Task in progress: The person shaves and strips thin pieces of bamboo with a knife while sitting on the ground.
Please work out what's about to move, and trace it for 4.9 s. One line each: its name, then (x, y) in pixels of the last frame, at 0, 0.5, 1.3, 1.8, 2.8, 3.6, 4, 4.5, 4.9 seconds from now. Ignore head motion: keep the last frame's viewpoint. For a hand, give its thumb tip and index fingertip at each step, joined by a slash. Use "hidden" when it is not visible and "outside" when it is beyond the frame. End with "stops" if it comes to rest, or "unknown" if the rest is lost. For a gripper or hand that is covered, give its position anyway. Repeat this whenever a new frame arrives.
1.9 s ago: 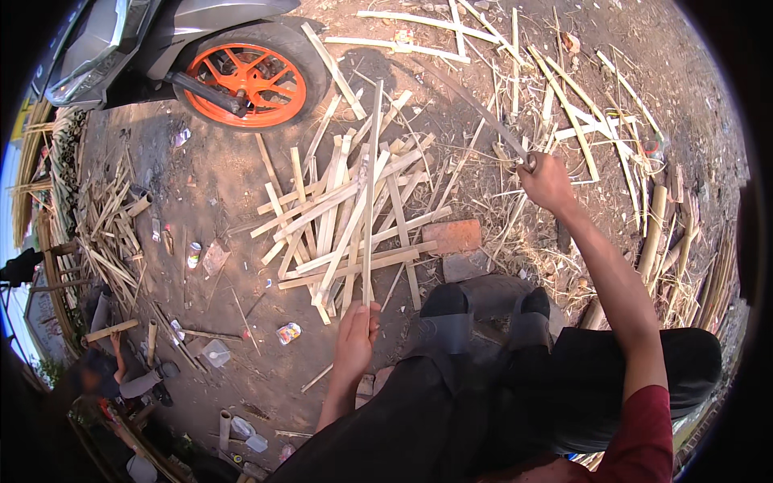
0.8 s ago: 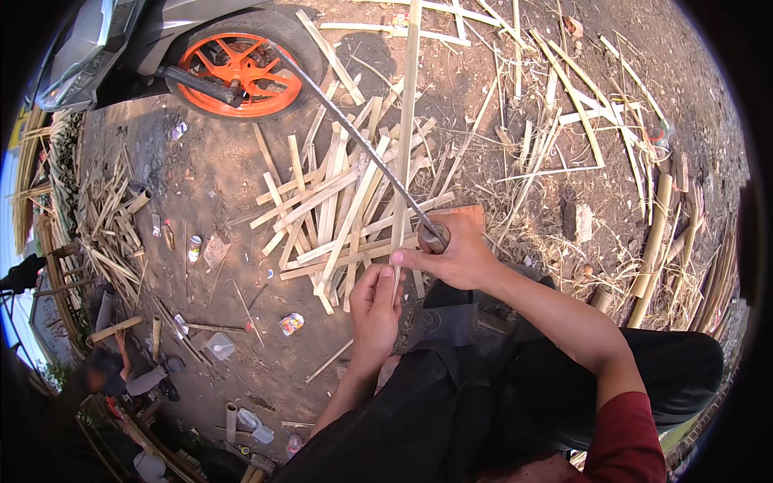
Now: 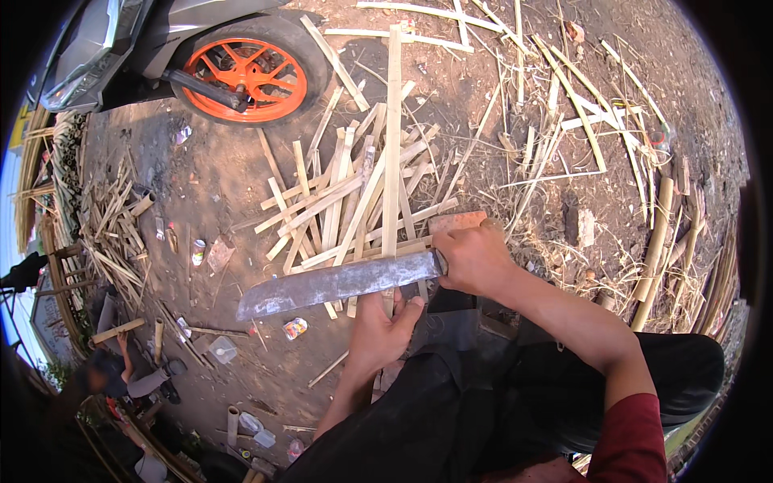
machete with wooden handle: (356, 279) (341, 281) (372, 204) (466, 85) (376, 148) (423, 121) (438, 121) (398, 169) (354, 285)
flat bamboo strip: (393, 169) (389, 144) (376, 174) (409, 215) (398, 210) (366, 247) (417, 241) (370, 238) (390, 216)
left hand: (422, 303)/(409, 297) (419, 301)/(402, 294) (369, 294)/(384, 313) (363, 363)/(366, 381) (390, 277)/(405, 292) (369, 313)/(380, 328) (392, 333)/(399, 353) (367, 283)/(387, 289) (378, 284)/(392, 297)
right hand: (447, 263)/(448, 241) (442, 277)/(445, 258) (463, 234)/(468, 223) (513, 141)/(520, 140) (427, 233)/(438, 233) (481, 186)/(487, 183) (498, 174)/(507, 172) (457, 228)/(466, 219) (434, 290)/(437, 268)

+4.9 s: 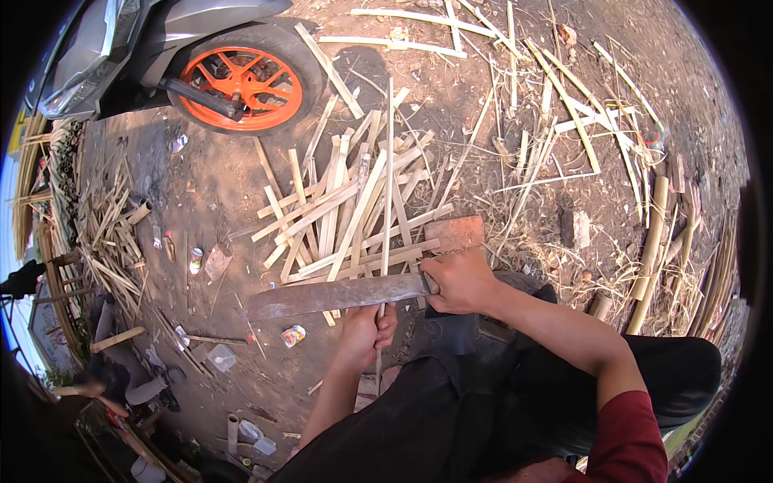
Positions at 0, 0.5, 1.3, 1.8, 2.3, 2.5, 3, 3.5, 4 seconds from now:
machete with wooden handle: (353, 292) (416, 129) (420, 107) (450, 92) (367, 245) (400, 204) (448, 108) (458, 113) (359, 231)
flat bamboo strip: (386, 223) (404, 255) (418, 227) (406, 223) (407, 236) (403, 245) (389, 260) (416, 286) (394, 260)
left hand: (376, 290)/(390, 303) (371, 345)/(377, 370) (368, 338)/(378, 352) (364, 334)/(376, 347) (357, 337)/(367, 359) (365, 343)/(373, 365) (372, 354)/(378, 378) (399, 306)/(421, 323) (398, 280)/(405, 291)
right hand: (432, 296)/(434, 273) (484, 163)/(492, 158) (453, 192)/(467, 199) (459, 193)/(471, 203) (464, 233)/(467, 214) (479, 197)/(483, 182) (468, 173)/(468, 194) (427, 208)/(443, 215) (438, 263)/(448, 244)

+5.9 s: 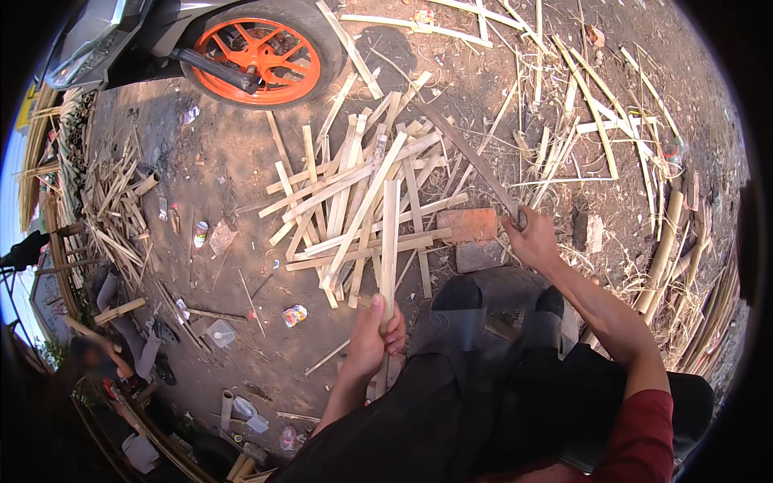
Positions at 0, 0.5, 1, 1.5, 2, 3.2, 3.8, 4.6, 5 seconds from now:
machete with wooden handle: (477, 163) (384, 282) (358, 234) (473, 109) (458, 143) (593, 194) (645, 177) (591, 220) (578, 263)
flat bamboo strip: (389, 272) (404, 267) (384, 266) (383, 290) (421, 282) (375, 247) stops
flat bamboo strip: (615, 124) (615, 124) (615, 124) (615, 124) (615, 124) (615, 124) (615, 124) (618, 163) (622, 186)
left hand: (374, 292)/(390, 330) (388, 288)/(391, 330) (376, 283)/(382, 318) (369, 307)/(382, 340) (419, 258)/(435, 290) (348, 266)/(337, 258) (367, 292)/(358, 288) (403, 294)/(393, 292) (393, 264)/(385, 253)
right hand: (512, 225)/(521, 221) (481, 262)/(482, 237) (460, 257)/(468, 236) (510, 155)/(521, 158) (445, 221)/(447, 224) (623, 236)/(629, 231) (657, 212)/(652, 205) (602, 253)/(605, 254) (602, 291)/(592, 282)

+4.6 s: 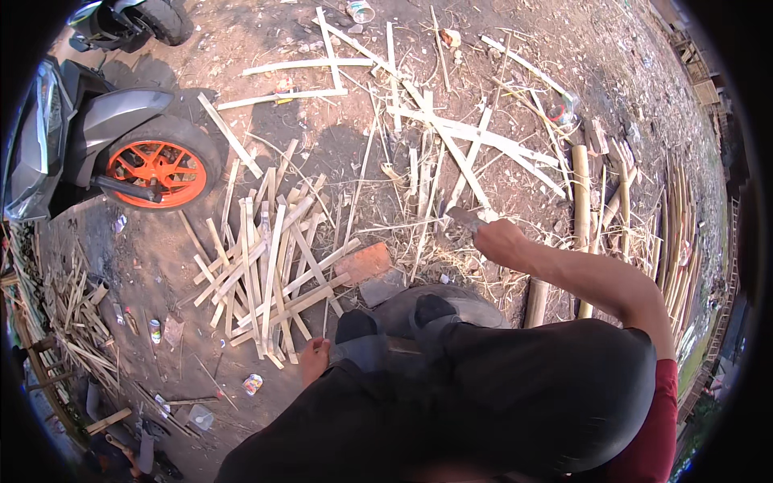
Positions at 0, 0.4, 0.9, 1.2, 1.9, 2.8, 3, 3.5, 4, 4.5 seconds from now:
machete with wooden handle: (466, 220) (466, 263) (484, 252) (449, 250) (460, 253) (458, 234) (494, 211) (490, 250) (505, 258) (522, 282)
flat bamboo strip: (471, 157) (471, 180) (471, 180) (471, 180) (452, 175) (457, 198) (462, 206) (456, 200) (476, 204) (463, 183)
left hand: (326, 342)/(320, 342) (299, 320)/(291, 313) (276, 309)/(267, 286) (315, 273)/(307, 255) (410, 230)/(406, 236) (435, 270)/(433, 269) (426, 258)/(416, 249) (442, 274)/(424, 260) (472, 260)/(469, 264) (444, 198)/(428, 201)
right hand: (489, 244)/(493, 244) (501, 279)/(491, 273) (504, 275)/(503, 288) (474, 265)/(476, 279) (487, 280)/(493, 285) (473, 275)/(479, 279) (480, 254)/(482, 260) (481, 293)/(482, 298) (488, 310)/(489, 313) (499, 329)/(501, 332)

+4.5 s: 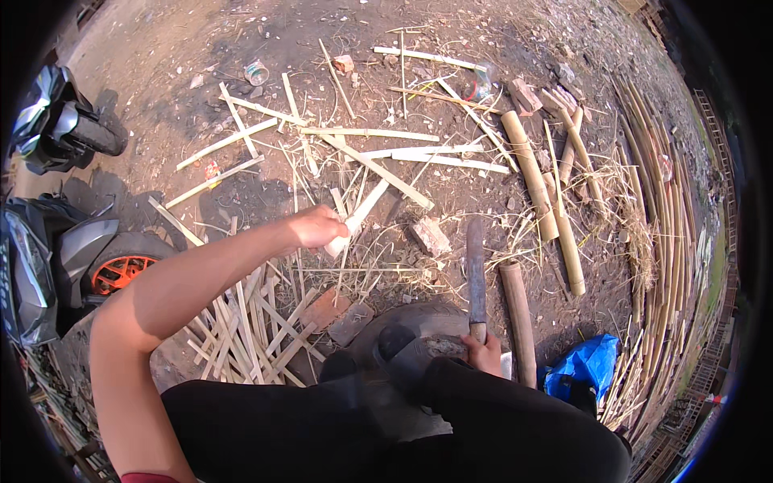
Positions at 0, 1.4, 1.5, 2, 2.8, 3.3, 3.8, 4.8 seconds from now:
machete with wooden handle: (476, 280) (227, 231) (237, 234) (248, 246) (243, 254) (237, 259) (253, 255) (272, 262)
flat bamboo strip: (360, 215) (267, 300) (262, 295) (242, 279) (255, 292) (255, 290) (259, 284) (267, 272)
left hand: (350, 234)/(342, 241) (253, 301)/(240, 288) (241, 297)/(227, 291) (249, 283)/(237, 279) (266, 290)/(252, 285) (264, 287)/(252, 281) (143, 234)/(115, 203) (208, 175)/(190, 130)
right hand: (464, 334)/(470, 336) (296, 304)/(296, 280) (304, 297)/(310, 277) (325, 312)/(329, 286) (325, 322)/(325, 295) (327, 321)/(327, 294) (328, 316)/(333, 286) (324, 301)/(342, 288)

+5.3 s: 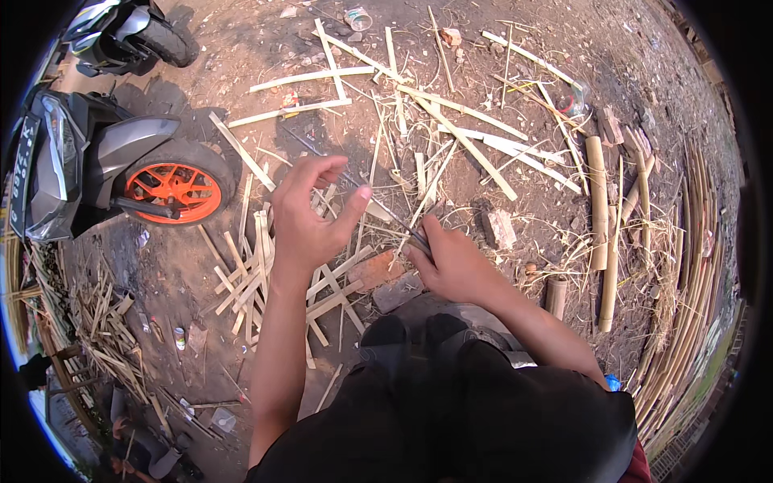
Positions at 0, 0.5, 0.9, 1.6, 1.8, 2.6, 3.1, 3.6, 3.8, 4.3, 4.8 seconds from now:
machete with wooden handle: (362, 190) (357, 154) (391, 186) (378, 187) (363, 198) (369, 185) (359, 187) (387, 199) (379, 203) (392, 216) (392, 222)
flat bamboo strip: (377, 210) (376, 194) (389, 197) (374, 196) (354, 206) (368, 186) (366, 203) (378, 197) (363, 198) stops
left hand: (356, 183)/(348, 162) (368, 182)/(361, 169) (378, 179)/(373, 167) (353, 178)/(346, 166) (334, 185)/(325, 168) outside (363, 195)/(350, 189) (372, 182)/(358, 192) (358, 184)/(344, 194) (359, 183)/(346, 194) (354, 179)/(343, 193)
right hand: (413, 249)/(431, 240) (415, 227)/(431, 235) (417, 247)/(430, 253) (416, 239)/(427, 240) (404, 245)/(416, 249) (402, 236)/(419, 245) (401, 247)/(415, 252) (412, 253)/(423, 255) (414, 247)/(425, 249) (416, 252)/(427, 250) (413, 255)/(422, 257)

